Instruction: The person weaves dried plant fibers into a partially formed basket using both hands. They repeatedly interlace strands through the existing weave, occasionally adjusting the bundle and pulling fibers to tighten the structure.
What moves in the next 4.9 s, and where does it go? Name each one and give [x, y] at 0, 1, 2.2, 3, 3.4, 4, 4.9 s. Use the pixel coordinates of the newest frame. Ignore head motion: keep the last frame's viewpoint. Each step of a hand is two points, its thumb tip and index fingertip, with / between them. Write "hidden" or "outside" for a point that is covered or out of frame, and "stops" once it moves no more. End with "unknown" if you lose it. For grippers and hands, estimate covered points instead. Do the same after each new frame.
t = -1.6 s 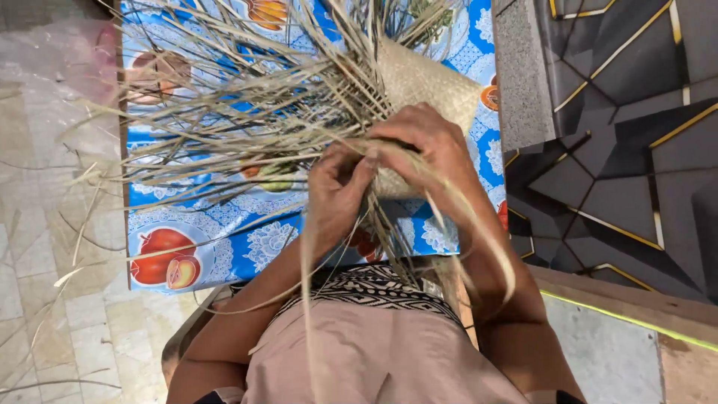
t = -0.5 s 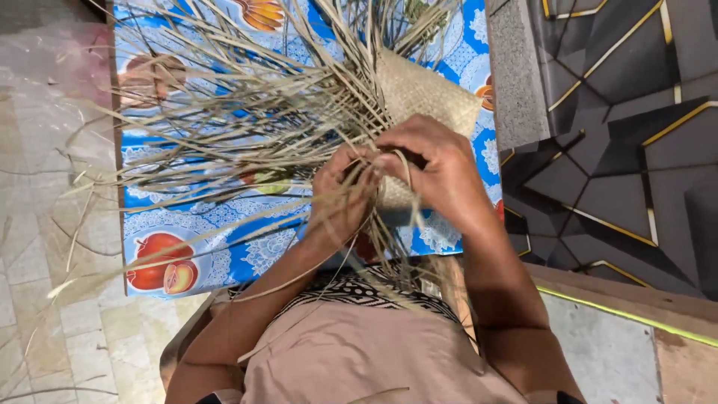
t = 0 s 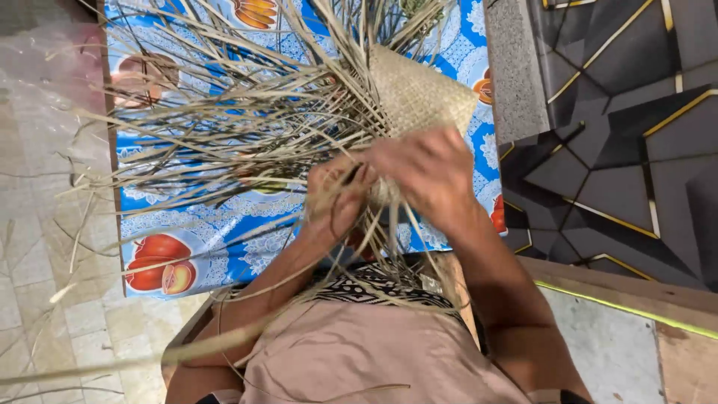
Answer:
partly woven straw basket with loose fiber strands: [411, 114] [406, 114] [427, 116] [372, 96] [389, 117] [437, 93] [430, 114]
left hand: [371, 169]/[376, 166] [369, 169]/[366, 168] [411, 153]/[395, 123] [43, 26]/[60, 22] [307, 204]/[300, 173] [363, 145]/[376, 135] [360, 122]/[361, 99]
right hand: [379, 159]/[365, 155] [384, 147]/[349, 135] [372, 164]/[394, 130] [512, 164]/[527, 162] [429, 247]/[411, 231] [525, 199]/[530, 199] [443, 215]/[439, 195]

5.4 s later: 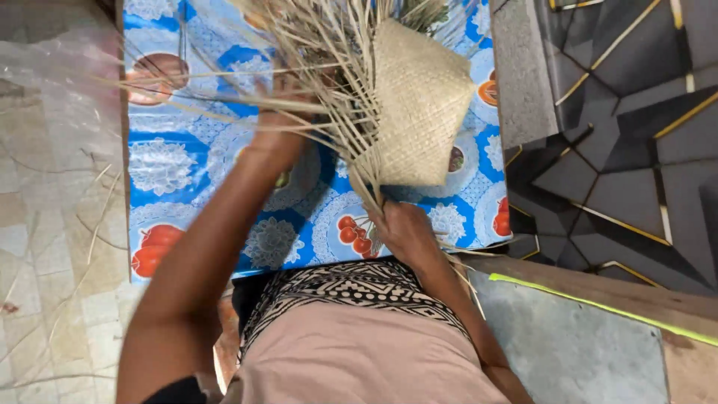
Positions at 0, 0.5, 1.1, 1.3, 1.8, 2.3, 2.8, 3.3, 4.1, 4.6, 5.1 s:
partly woven straw basket with loose fiber strands: [413, 107] [413, 109] [406, 99] [407, 94] [408, 101] [406, 100] [414, 96] [411, 99] [399, 102] stops
left hand: [311, 101]/[320, 86] [380, 155]/[368, 157] [379, 142]/[372, 138] [378, 143]/[370, 135] [375, 140]/[375, 142] [374, 129]/[378, 153] [325, 224]/[347, 210] [348, 155]/[351, 162] [357, 163]/[360, 161] [353, 164]/[360, 157] [359, 166]/[364, 159]
right hand: [367, 215]/[385, 226] [363, 225]/[389, 223] [383, 138]/[369, 132] [378, 137]/[370, 134] [275, 225]/[261, 229] [393, 142]/[382, 132] [400, 159]/[396, 157] [396, 182]/[395, 164] [361, 164]/[356, 159] [359, 155]/[358, 155] [359, 153]/[359, 151]

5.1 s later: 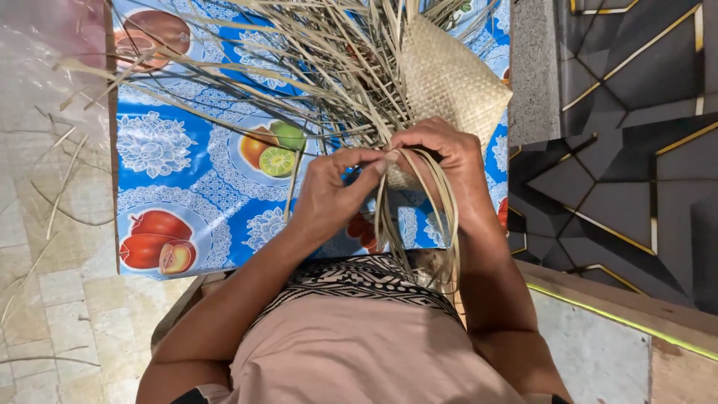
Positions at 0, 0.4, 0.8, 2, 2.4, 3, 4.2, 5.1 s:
partly woven straw basket with loose fiber strands: [441, 99] [447, 103] [440, 101] [443, 109] [444, 115] [449, 113] [459, 121] [449, 127]
left hand: [384, 163]/[390, 155] [384, 157]/[388, 153] [378, 157]/[380, 151] [379, 157]/[380, 153] [391, 163]/[387, 150] [400, 168]/[398, 163] [410, 164]/[410, 169] [408, 162]/[411, 162]
right hand: [388, 149]/[389, 147] [390, 187]/[382, 178] [401, 149]/[397, 130] [389, 188]/[384, 183] [397, 152]/[391, 135] [400, 141]/[396, 138] [423, 188]/[411, 183] [421, 142]/[407, 132]

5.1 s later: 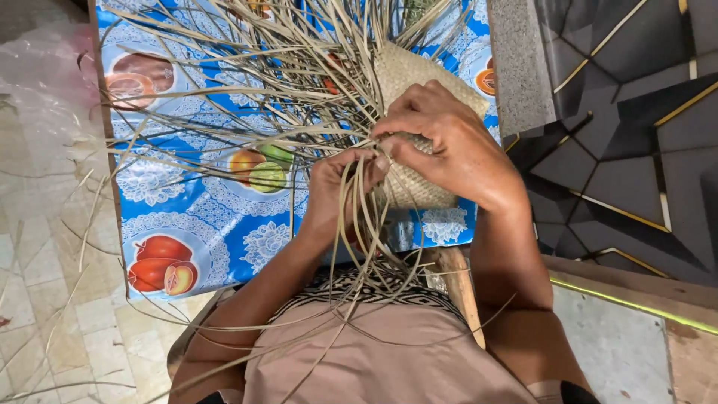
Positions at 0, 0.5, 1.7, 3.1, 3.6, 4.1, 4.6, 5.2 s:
partly woven straw basket with loose fiber strands: [417, 126] [417, 127] [432, 115] [420, 115] [411, 112] [413, 115] [415, 119] [403, 114]
left hand: [385, 164]/[388, 164] [388, 168]/[386, 172] [381, 165]/[393, 131] [391, 147]/[392, 166] [386, 137]/[372, 134] [362, 143]/[377, 147] [354, 203]/[355, 189] [360, 171]/[341, 185]
right hand: [389, 144]/[374, 136] [370, 115]/[367, 112] [358, 218]/[357, 194] [432, 146]/[410, 142] [387, 133]/[387, 137] [247, 293]/[248, 289] [455, 195]/[502, 143] [402, 193]/[418, 160]

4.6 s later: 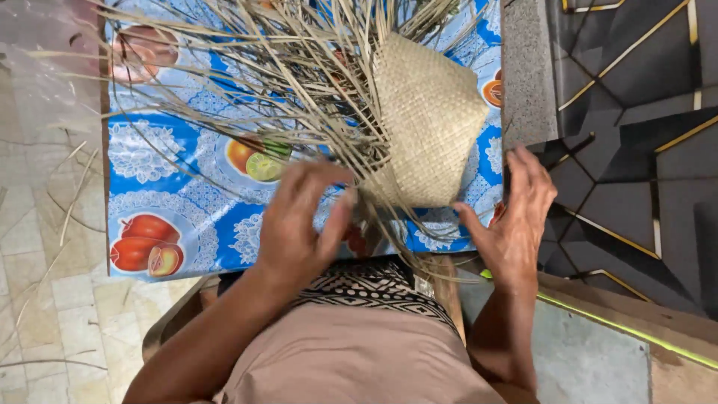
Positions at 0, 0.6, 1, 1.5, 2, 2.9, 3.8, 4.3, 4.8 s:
partly woven straw basket with loose fiber strands: [424, 121] [411, 116] [413, 114] [412, 113] [410, 110] [413, 112] [414, 116] [416, 114] [424, 122]
left hand: [354, 201]/[356, 186] [362, 170]/[341, 183] [357, 167]/[359, 169] [363, 173]/[367, 166] [358, 166]/[361, 158] [361, 165]/[362, 157] [365, 159]/[368, 161] [366, 153]/[371, 159] [384, 164]/[384, 158]
right hand: [455, 202]/[508, 155] [402, 197]/[421, 164] [374, 204]/[377, 171] [360, 164]/[350, 158] [357, 150]/[354, 143] [355, 136]/[345, 137] [360, 137]/[346, 127] [372, 191]/[363, 176] [390, 149]/[386, 136]

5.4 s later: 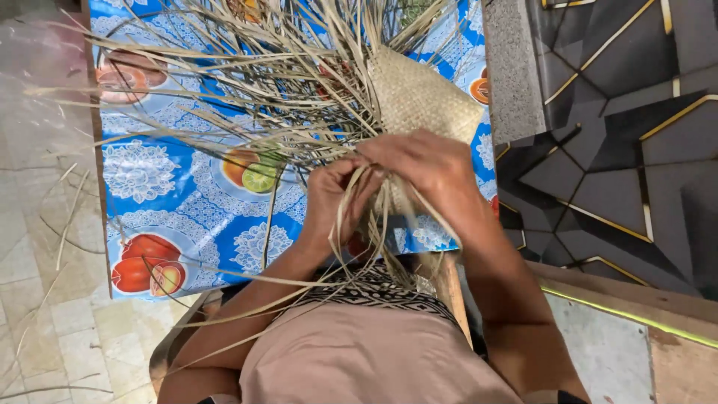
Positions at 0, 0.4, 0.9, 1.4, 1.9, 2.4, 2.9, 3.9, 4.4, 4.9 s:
partly woven straw basket with loose fiber strands: [415, 123] [413, 121] [411, 125] [412, 130] [402, 118] [413, 122] [405, 120] [415, 123] [413, 122] [411, 135]
left hand: [389, 175]/[386, 179] [379, 160]/[380, 157] [376, 168]/[380, 170] [383, 163]/[379, 164] [360, 149]/[359, 152] [368, 134]/[365, 129] [184, 21]/[183, 9] [370, 156]/[371, 148] [388, 142]/[384, 137] [382, 157]/[388, 154]
right hand: [378, 161]/[365, 151] [384, 161]/[378, 160] [364, 154]/[359, 149] [376, 146]/[365, 142] [387, 195]/[382, 191] [356, 236]/[353, 220] [503, 192]/[498, 200] [500, 188]/[516, 186] [449, 192]/[423, 194] [441, 317]/[445, 334]

